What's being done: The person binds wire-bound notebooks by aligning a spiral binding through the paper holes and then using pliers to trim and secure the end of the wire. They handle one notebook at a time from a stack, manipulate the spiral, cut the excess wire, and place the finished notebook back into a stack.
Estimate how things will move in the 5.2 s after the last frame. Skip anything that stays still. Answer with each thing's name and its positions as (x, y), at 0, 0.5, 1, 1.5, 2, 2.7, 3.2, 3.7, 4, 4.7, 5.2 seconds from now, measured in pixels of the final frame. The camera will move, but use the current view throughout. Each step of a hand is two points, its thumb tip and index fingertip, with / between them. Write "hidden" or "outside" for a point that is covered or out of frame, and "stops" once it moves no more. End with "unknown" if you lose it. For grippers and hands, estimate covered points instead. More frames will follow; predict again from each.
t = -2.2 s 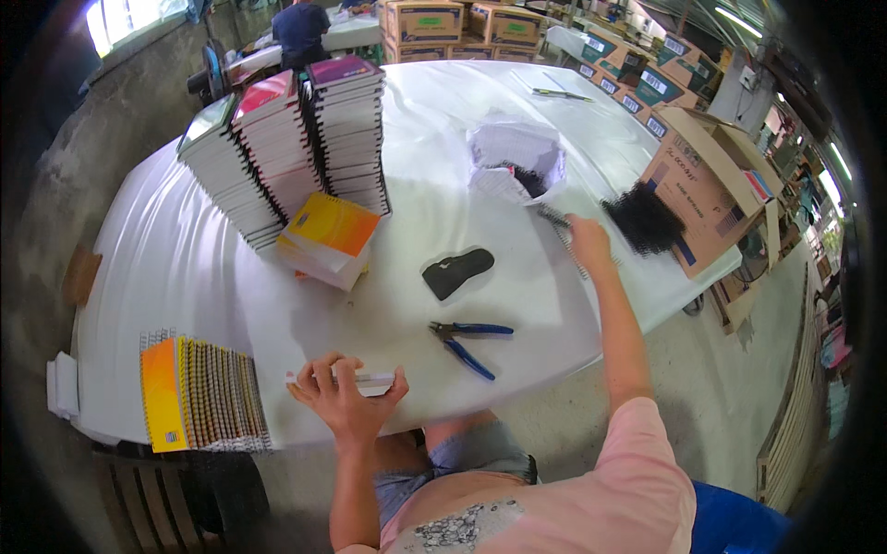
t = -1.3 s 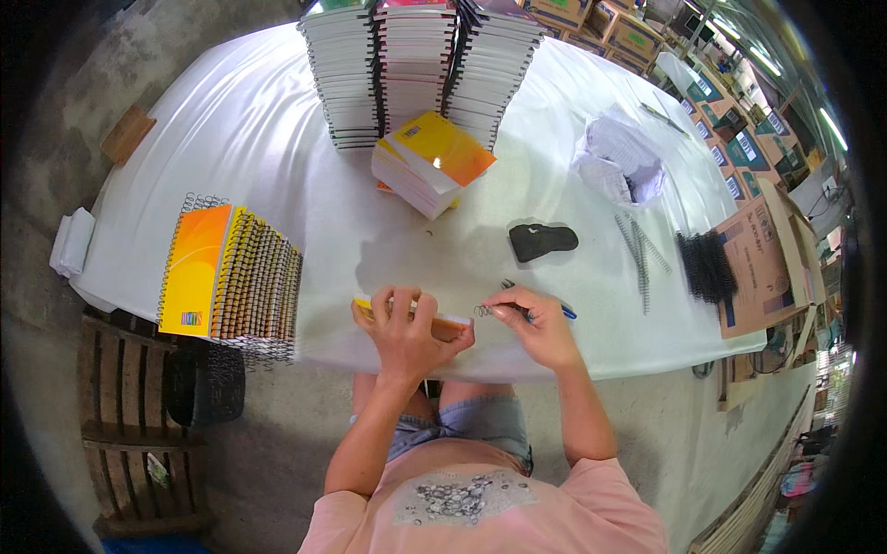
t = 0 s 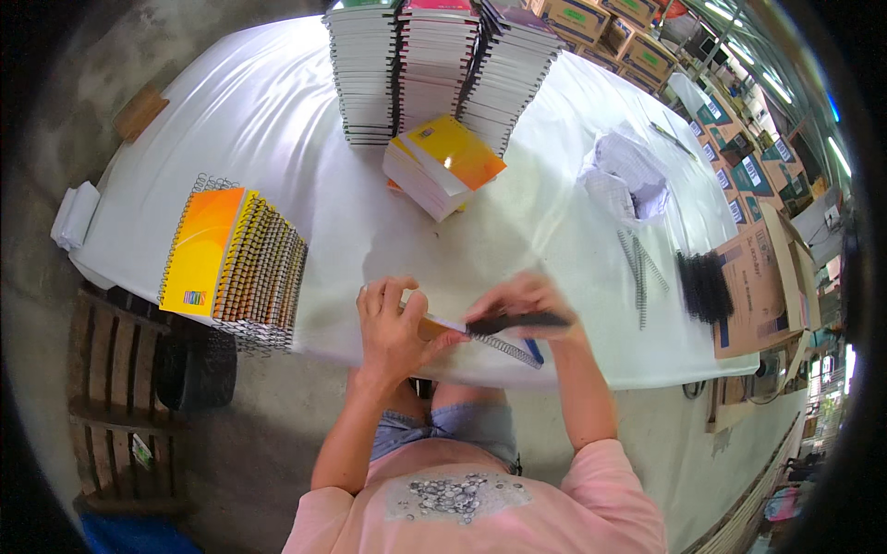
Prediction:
yellow-orange notebook: (423, 323) (424, 324) (424, 319) (425, 318) (433, 317) (423, 283) (427, 273) (425, 302) (276, 249) (201, 254) (207, 243)
black rubber pad: (516, 323) (475, 328) (454, 290) (464, 290) (482, 247) (544, 239) stops
blue-handled pliers: (532, 343) (532, 343) (532, 343) (532, 343) (532, 343) (451, 339) (431, 352) (568, 317) stops
wire spiral coil: (502, 345) (497, 341) (477, 332) (445, 320) (443, 307) (432, 274) (437, 267) (417, 278) (248, 255) (237, 251) (239, 251)
left hand: (459, 337)/(420, 306) (459, 333)/(423, 306) (454, 335)/(413, 298) (439, 316)/(379, 273) (427, 306)/(383, 281) (408, 307)/(350, 268) (409, 308)/(356, 277) (342, 322)/(315, 277) (186, 365)/(153, 334) (163, 303)/(175, 257) (152, 287)/(182, 246)
right hand: (515, 323)/(513, 297) (497, 323)/(482, 317) (477, 309)/(462, 302) (449, 309)/(426, 293) (506, 266)/(490, 241) (451, 362)/(447, 326) (446, 360)/(434, 326) (483, 322)/(492, 273) (327, 193)/(342, 133) (215, 168)/(208, 171) (254, 170)/(246, 177)

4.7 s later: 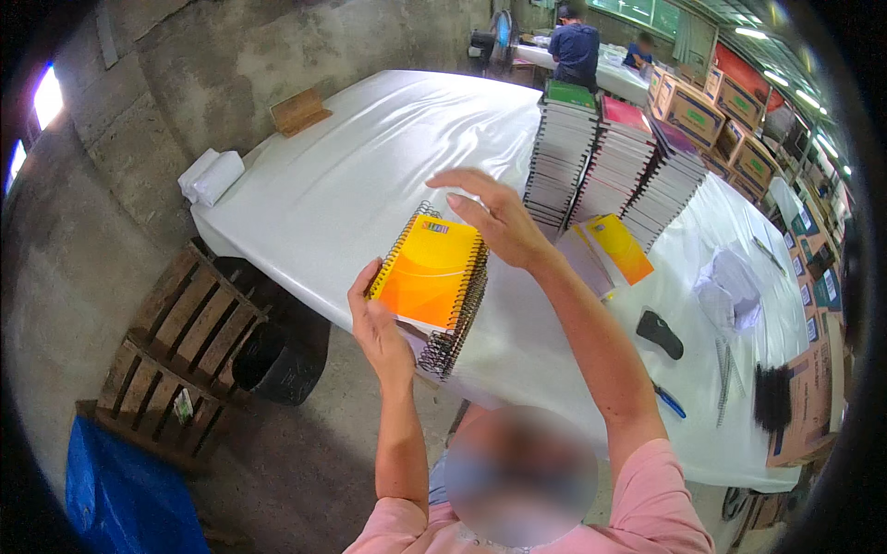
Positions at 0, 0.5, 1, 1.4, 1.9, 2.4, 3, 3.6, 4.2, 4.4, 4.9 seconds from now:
yellow-orange notebook: (618, 249) (618, 249) (609, 247) (639, 262) (582, 371) (578, 382) (569, 374) stops
wire spiral coil: hidden hidden hidden hidden (734, 377) (726, 361) (638, 383) (635, 379) (622, 384) stops
left hand: (364, 299)/(375, 263) (348, 280)/(379, 255) (392, 530)/(350, 498) (595, 378)/(592, 350) (590, 394)/(584, 369) (590, 388)/(576, 367) (594, 386)/(578, 371) stops
right hand: (455, 205)/(438, 203) (468, 217)/(453, 219) (622, 262)/(632, 260) (646, 284)/(678, 262) (695, 380)/(722, 357) (729, 371)/(729, 358) (623, 390)/(621, 378) (617, 387)/(619, 375) (618, 389)/(610, 371) (618, 391)/(614, 373) (617, 393)/(617, 387)

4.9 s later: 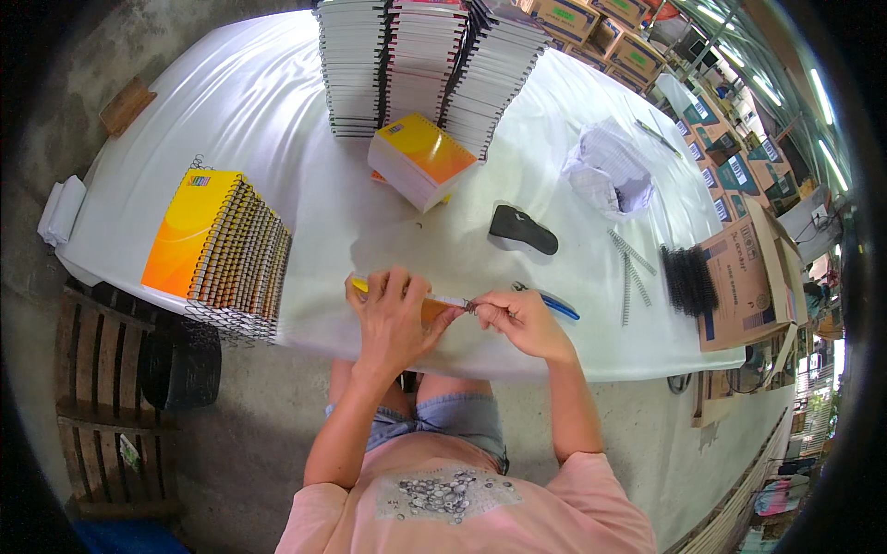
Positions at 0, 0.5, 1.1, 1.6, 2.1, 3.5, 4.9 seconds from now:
yellow-orange notebook: (412, 299) (407, 302) (415, 307) (400, 302) (420, 307) (425, 311) (404, 271)
black rubber pad: (523, 230) (523, 230) (505, 315) (441, 319) (435, 278) (436, 282) (517, 234)
blue-handled pliers: (547, 301) (547, 301) (547, 301) (547, 301) (547, 301) (547, 301) (433, 330)
wire spiral coil: (480, 307) (496, 330) (498, 338) (486, 335) (470, 313) (438, 308) (418, 267)
left hand: (453, 313)/(424, 292) (449, 320)/(418, 301) (444, 325)/(406, 298) (442, 321)/(399, 288) (430, 313)/(381, 278) (422, 307)/(383, 273) (388, 304)/(385, 285)
right hand: (478, 311)/(478, 304) (512, 263)/(507, 252) (485, 318)/(472, 316) (481, 301)/(446, 289) (464, 296)/(429, 286) (432, 288)/(407, 274) (427, 359)/(427, 312)

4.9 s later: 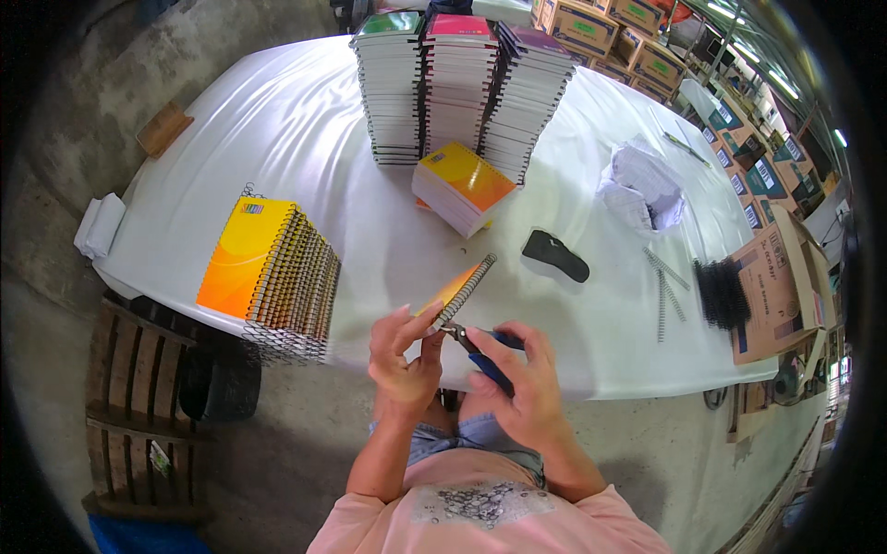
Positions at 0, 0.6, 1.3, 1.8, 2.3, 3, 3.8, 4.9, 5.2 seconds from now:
yellow-orange notebook: (450, 295) (419, 297) (241, 252) stops
yellow-orange notebook: (468, 176) (468, 176) (468, 176) (468, 176) (471, 173) (464, 316) (457, 322) (447, 320) (446, 319)
blue-handled pliers: (480, 349) (534, 328) (560, 322) stops
wire spiral coil: (464, 291) (424, 269) (214, 234) (213, 247) stops
wire spiral coil: hidden hidden hidden hidden hidden (675, 269) (540, 277) (507, 324) (523, 345)
wire spiral coil: hidden hidden hidden hidden hidden hidden (563, 236) (600, 206) (600, 206)
left hand: (435, 325)/(433, 309) (376, 317)/(325, 309) (202, 291)/(186, 278) (180, 316)/(195, 277) (342, 424)/(294, 403) (494, 318)/(473, 303) (496, 325)/(470, 317) (485, 330)/(460, 313) (487, 334)/(458, 319)
right hand: (473, 376)/(473, 333) (531, 343)/(541, 314) (265, 197)/(266, 180) (305, 207)/(304, 173) (494, 185)/(509, 176) (632, 273)/(648, 259) (552, 293)/(547, 273) (503, 330)/(494, 312) (509, 332)/(502, 321)

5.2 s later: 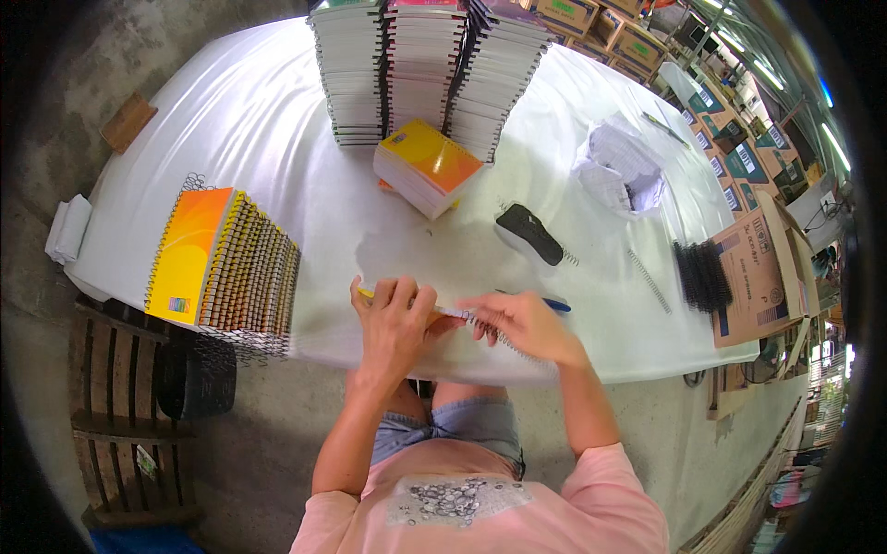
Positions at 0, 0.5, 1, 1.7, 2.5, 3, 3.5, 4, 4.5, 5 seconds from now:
yellow-orange notebook: (413, 307) (416, 309) (417, 310) (427, 320) (415, 313) (426, 315) (422, 292) (398, 273) (399, 290) (257, 329)
black rubber pad: (529, 233) (535, 216) (498, 336) (470, 313) (443, 314) (412, 279) (494, 235) stops
blue-handled pliers: (543, 305) (543, 305) (543, 305) (543, 305) (543, 305) (543, 305) (530, 322) (435, 333) (488, 318) (515, 312)
wire spiral coil: (496, 334) (502, 339) (515, 359) (502, 348) (478, 333) (445, 314) (434, 279) (416, 265) (400, 271) (241, 305)
left hand: (457, 321)/(426, 306) (461, 330)/(427, 306) (441, 329)/(422, 309) (460, 335)/(424, 312) (436, 309)/(378, 265) (442, 323)/(377, 275) (408, 297)/(350, 262) (389, 307)/(343, 290) (365, 300)/(276, 287) (194, 419)/(116, 408)
right hand: (480, 320)/(473, 307) (544, 235)/(551, 217) (485, 340)/(468, 325) (483, 317)/(458, 302) (452, 311)/(420, 296) (436, 286)/(407, 273) (525, 337)/(535, 302) (437, 357)/(425, 326) (482, 335)/(486, 304) (343, 269)/(338, 213)

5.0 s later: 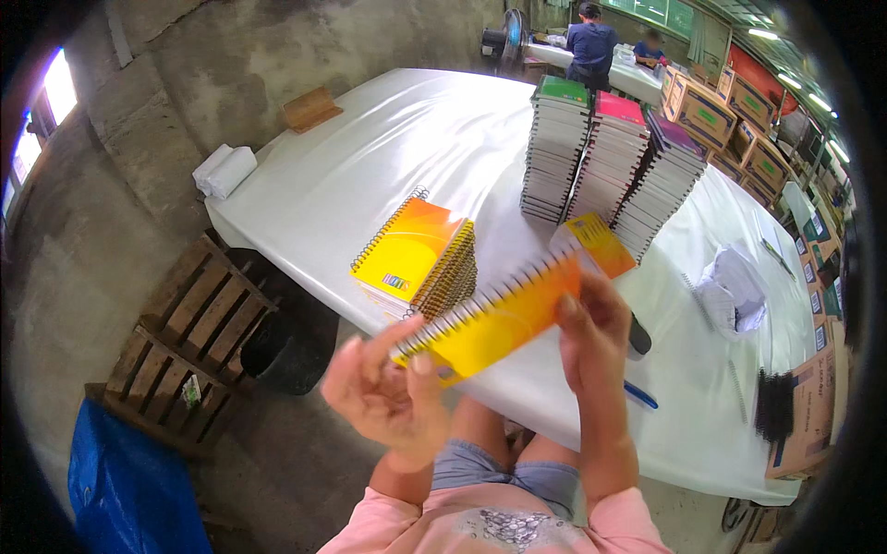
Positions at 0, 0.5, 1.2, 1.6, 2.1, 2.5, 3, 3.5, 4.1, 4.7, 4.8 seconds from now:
yellow-orange notebook: (492, 321) (415, 253) (402, 244) stops
yellow-orange notebook: (603, 244) (603, 244) (603, 244) (603, 244) (631, 251) (559, 362) (564, 368) stops
wire spiral coil: (485, 301) (436, 275) (431, 258) stops
wire spiral coil: hidden hidden (709, 304) (696, 308) (671, 332) (631, 364) (629, 379) (632, 374) (615, 383) (624, 377) (625, 375)
left hand: (416, 365)/(323, 327) (339, 276)/(333, 247) (332, 446)/(272, 409) (577, 372)/(585, 346) (548, 352)/(558, 321) (570, 379)/(565, 363) (591, 388)/(567, 372) (596, 385)/(567, 373) (589, 392)/(569, 374) stops
right hand: (558, 305)/(561, 266) (368, 255)/(332, 240) (710, 328)/(717, 315) (667, 292)/(674, 275) (645, 276)/(651, 274) (606, 398)/(618, 355) (609, 390)/(611, 374) (609, 386)/(608, 374) (601, 396)/(594, 385) (607, 392)/(607, 378) (609, 392)/(607, 379)

